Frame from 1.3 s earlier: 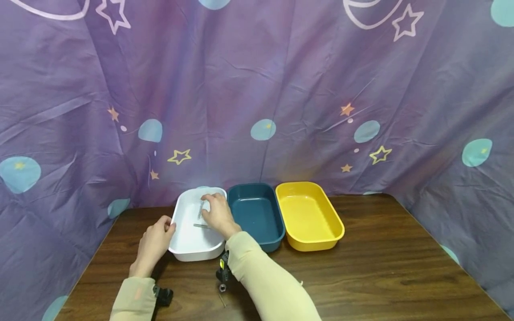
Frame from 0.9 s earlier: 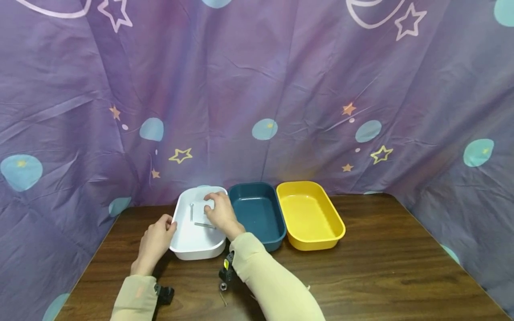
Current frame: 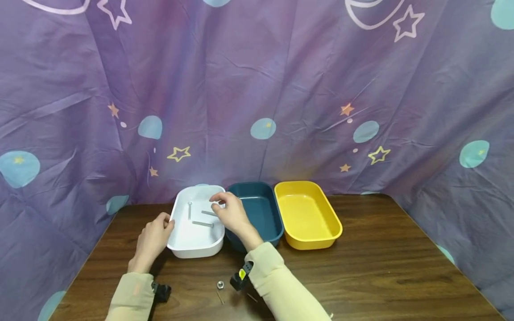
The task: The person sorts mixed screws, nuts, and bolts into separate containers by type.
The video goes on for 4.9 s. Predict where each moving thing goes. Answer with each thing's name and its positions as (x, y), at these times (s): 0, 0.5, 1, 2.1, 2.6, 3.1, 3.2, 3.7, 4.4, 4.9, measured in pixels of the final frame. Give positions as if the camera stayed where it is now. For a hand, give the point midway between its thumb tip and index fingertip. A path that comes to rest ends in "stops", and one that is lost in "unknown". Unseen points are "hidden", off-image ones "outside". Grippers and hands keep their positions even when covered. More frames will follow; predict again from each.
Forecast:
small silver hex nut: hidden hidden hidden (289, 293) (289, 293) (289, 293) (289, 293) (288, 292) (291, 289) (290, 278)
right hand: (221, 202) (232, 206) (245, 220) (268, 248) (285, 268) (289, 278) (290, 282) (295, 290) (298, 289) (296, 278)

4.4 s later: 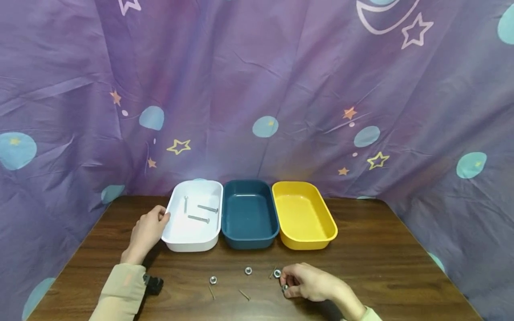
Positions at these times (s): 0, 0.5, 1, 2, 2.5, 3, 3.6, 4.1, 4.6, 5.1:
small silver hex nut: (285, 288) (285, 277) (272, 251) (242, 206) (244, 210) (238, 216) stops
right hand: (292, 288) (290, 277) (278, 251) (248, 205) (251, 206) (247, 201) (242, 200) (255, 212) (274, 236) (286, 262)

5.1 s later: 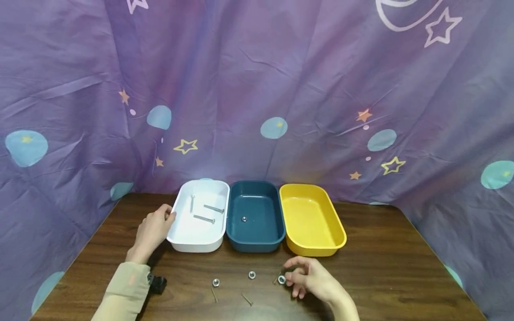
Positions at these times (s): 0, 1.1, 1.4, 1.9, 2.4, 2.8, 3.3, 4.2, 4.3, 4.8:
silver hex nut: (282, 279) (283, 278) (283, 275) (284, 269) (282, 264) (279, 258) (271, 232) (259, 204) (256, 204) (253, 206)
right hand: (291, 268) (291, 281) (290, 278) (290, 272) (287, 268) (284, 259) (275, 232) (264, 204) (261, 205) (258, 206)

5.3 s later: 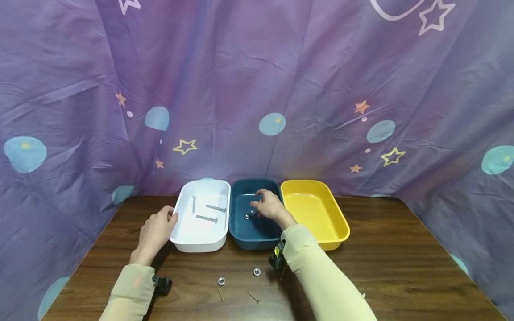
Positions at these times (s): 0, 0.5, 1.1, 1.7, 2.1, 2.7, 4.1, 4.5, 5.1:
silver hex nut: (257, 272) (257, 272) (257, 272) (257, 272) (257, 272) (257, 272) (256, 266) (256, 258) (255, 230)
right hand: (260, 198) (254, 196) (263, 202) (261, 237) (263, 259) (264, 270) (264, 267) (264, 258) (261, 230)

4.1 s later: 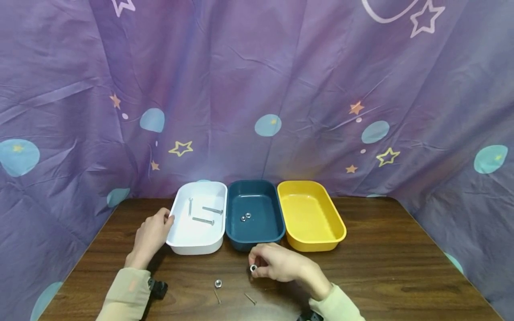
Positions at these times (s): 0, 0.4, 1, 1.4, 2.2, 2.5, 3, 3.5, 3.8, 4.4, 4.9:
silver hex nut: (253, 267) (253, 259) (252, 231) (248, 215) hidden hidden hidden hidden hidden hidden (253, 212)
right hand: (261, 268) (260, 259) (257, 231) (255, 215) (254, 214) (257, 207) (259, 205) (251, 200) (250, 200) (250, 217) (242, 237)

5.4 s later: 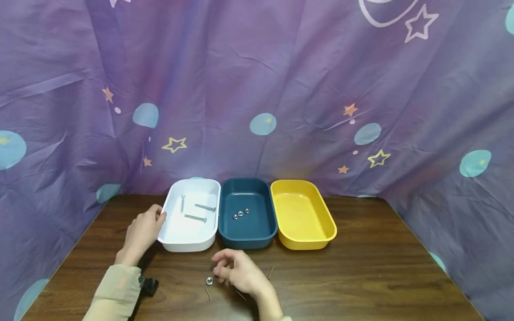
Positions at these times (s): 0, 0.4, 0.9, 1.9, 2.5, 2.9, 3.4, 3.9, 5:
silver hex nut: (209, 281) (209, 281) (210, 276) (214, 263) (219, 256) (226, 241) (239, 220) (239, 207) hidden
right hand: (223, 264) (218, 276) (220, 277) (222, 265) (226, 258) (233, 242) (245, 221) (246, 208) (246, 198)

